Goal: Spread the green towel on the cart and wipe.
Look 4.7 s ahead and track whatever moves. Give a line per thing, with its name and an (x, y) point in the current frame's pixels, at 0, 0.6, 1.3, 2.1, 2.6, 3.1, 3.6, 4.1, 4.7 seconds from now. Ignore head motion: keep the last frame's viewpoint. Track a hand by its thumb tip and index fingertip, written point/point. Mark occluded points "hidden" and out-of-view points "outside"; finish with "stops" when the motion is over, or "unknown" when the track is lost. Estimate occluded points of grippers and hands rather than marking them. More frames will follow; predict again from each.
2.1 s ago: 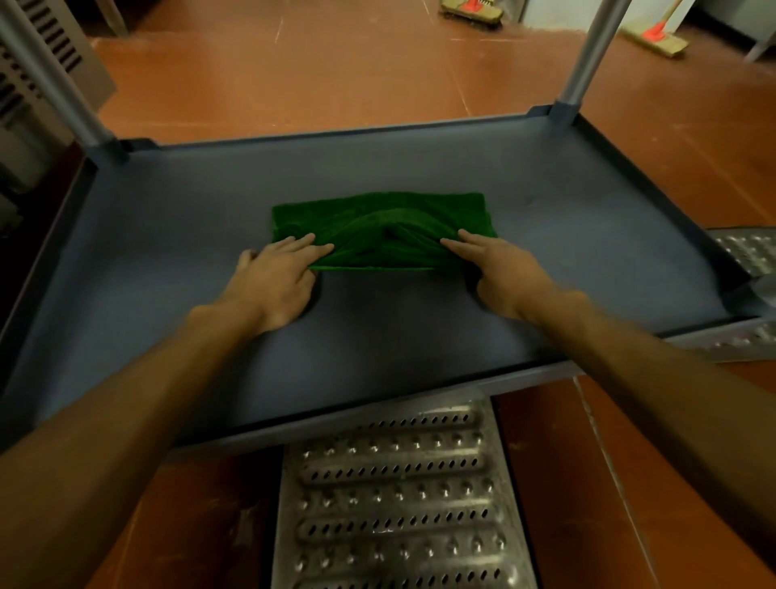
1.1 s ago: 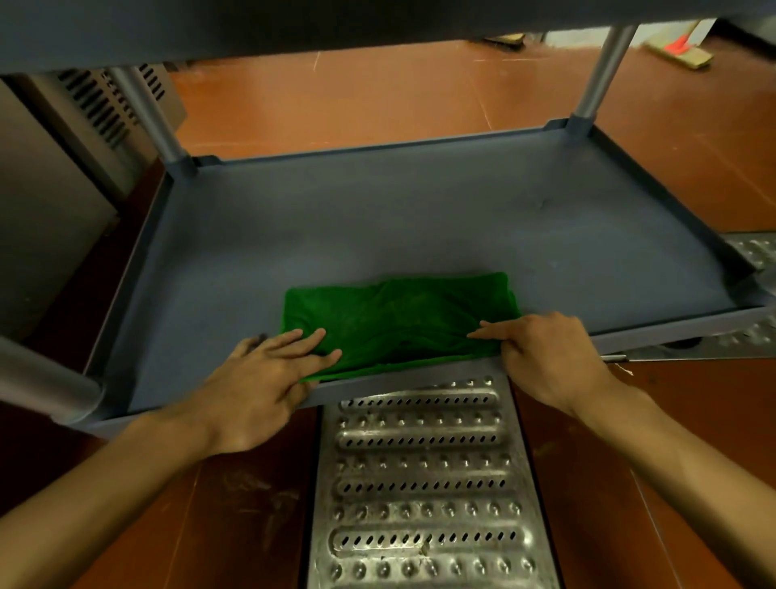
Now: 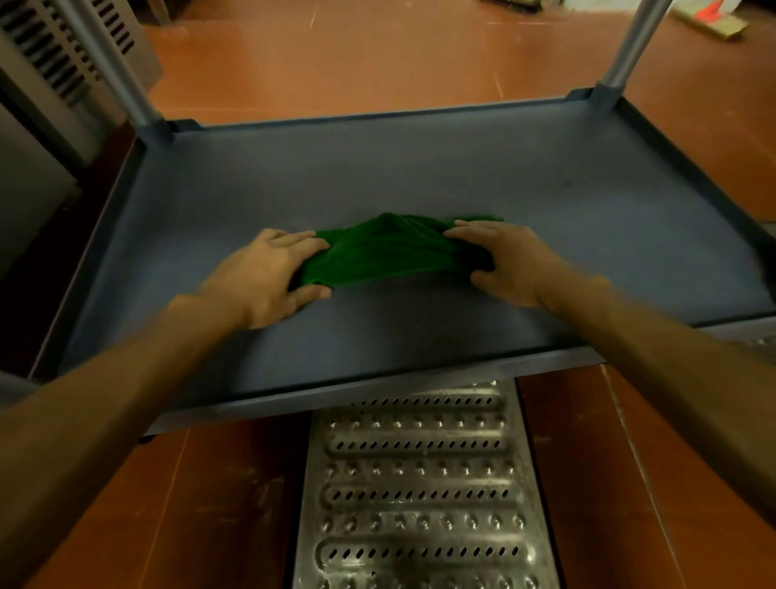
green towel: (390, 249) (402, 287) (440, 324) (602, 183) (565, 188) (555, 191) (552, 226) (524, 269) (430, 299)
left hand: (324, 294)/(318, 248) (311, 313)/(314, 282) (346, 327)/(344, 300) (504, 153)/(500, 142) (487, 191)/(495, 181) (504, 206)/(514, 183) (486, 241)/(496, 228) (464, 295)/(472, 273) (362, 360)/(382, 320)
right hand: (477, 277)/(448, 230) (489, 287)/(469, 271) (554, 318)/(522, 309) (709, 163)/(675, 152) (649, 221)/(623, 187) (621, 239)/(603, 192) (644, 279)/(607, 236) (576, 299)/(572, 267) (447, 308)/(477, 285)

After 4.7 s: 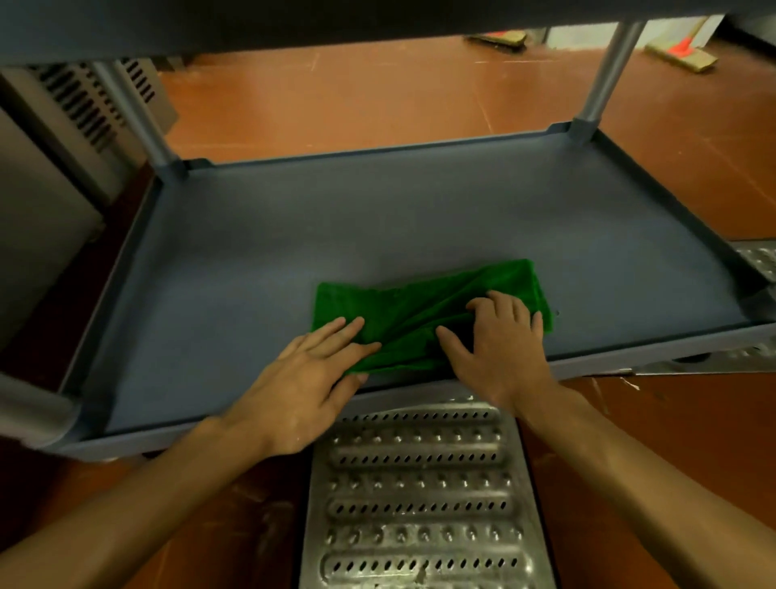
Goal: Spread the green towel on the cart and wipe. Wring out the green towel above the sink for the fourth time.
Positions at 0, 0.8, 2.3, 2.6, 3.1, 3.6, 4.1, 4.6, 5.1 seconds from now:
green towel: (424, 317) (299, 347) (123, 254) hidden hidden hidden hidden hidden hidden
left hand: (362, 373)/(380, 337) (233, 363)/(250, 329) (47, 421)/(83, 190) unknown
right hand: (440, 325)/(468, 304) (322, 325)/(345, 313) (117, 289)/(173, 132) unknown

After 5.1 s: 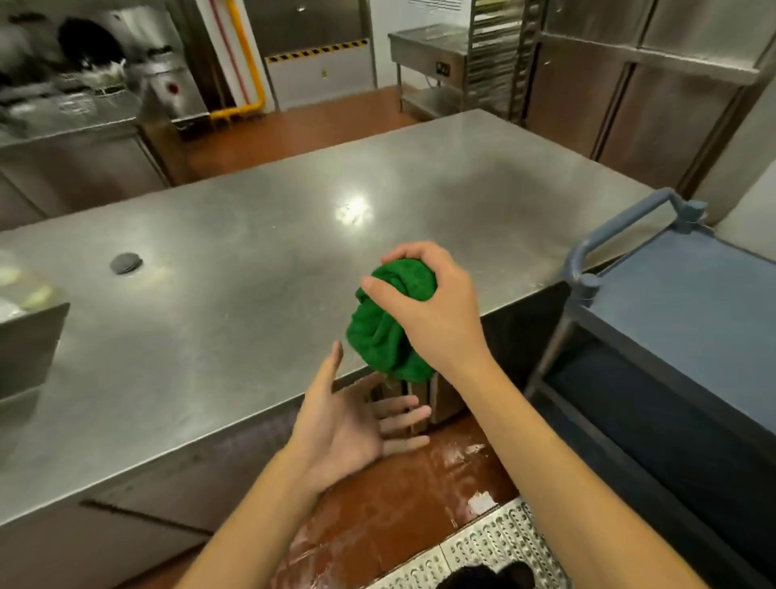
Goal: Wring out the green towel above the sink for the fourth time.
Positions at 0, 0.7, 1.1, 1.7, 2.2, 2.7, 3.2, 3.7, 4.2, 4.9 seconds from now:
green towel: (390, 322) outside outside outside outside outside outside outside outside outside
left hand: (353, 342)/(404, 377) outside outside outside outside outside outside outside outside outside
right hand: (365, 281)/(384, 265) outside outside outside outside outside outside outside outside outside

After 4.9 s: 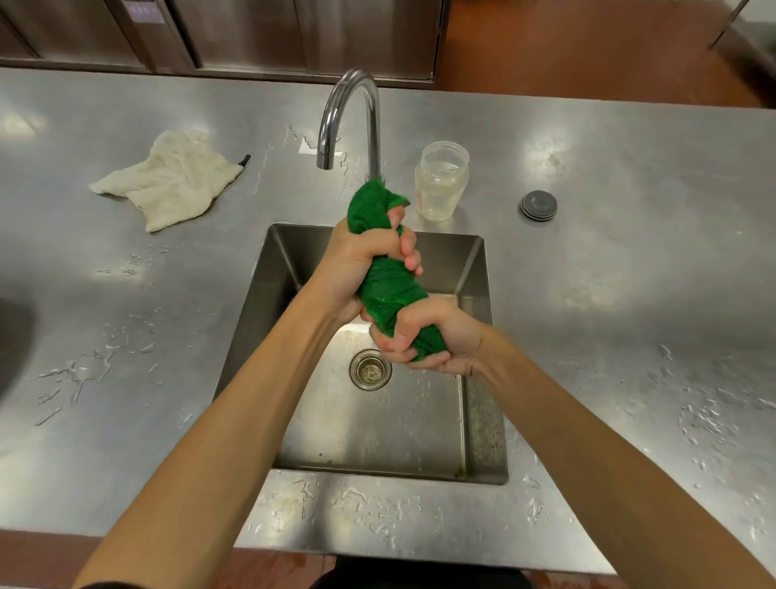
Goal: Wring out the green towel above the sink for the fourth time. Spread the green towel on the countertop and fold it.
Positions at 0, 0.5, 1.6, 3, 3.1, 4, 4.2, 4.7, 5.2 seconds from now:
green towel: (388, 279) (412, 297) (583, 467) (568, 488) (566, 490) (581, 489) (573, 484) (593, 466) (632, 480)
left hand: (410, 262)/(398, 229) (391, 263)/(382, 259) (500, 408)/(481, 413) (522, 512)/(510, 481) (507, 492)/(507, 484) (524, 443)/(515, 433) (567, 568)/(523, 520) (508, 460)/(522, 450) (583, 490)/(559, 460)
right hand: (392, 348)/(375, 323) (442, 311)/(444, 270) (694, 421)/(678, 432) (656, 455)/(652, 475) (642, 458)/(640, 462) (639, 430)/(634, 417) (631, 534)/(624, 509) (687, 461)/(661, 453) (695, 485)/(688, 451)

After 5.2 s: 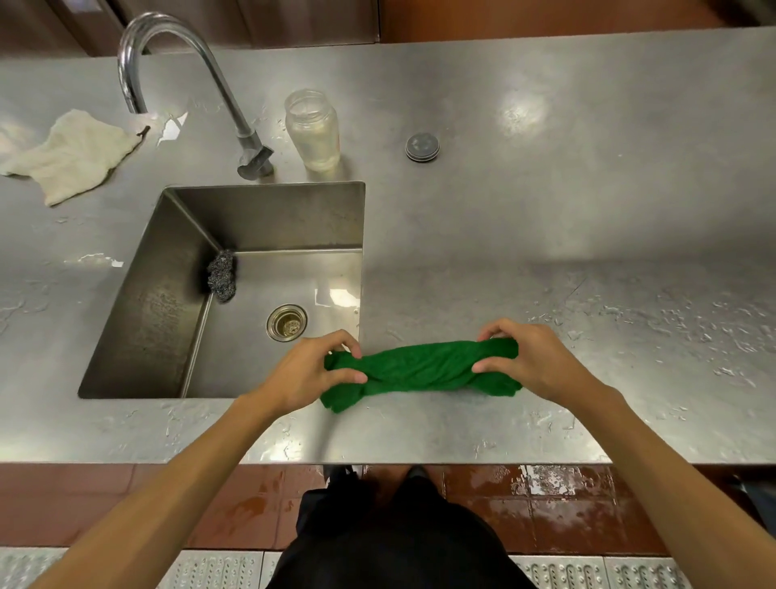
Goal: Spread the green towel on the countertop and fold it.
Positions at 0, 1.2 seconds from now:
green towel: (420, 368) (416, 384)
left hand: (367, 377)/(359, 357) (346, 407)/(358, 391)
right hand: (475, 368)/(478, 342) (462, 410)/(459, 398)

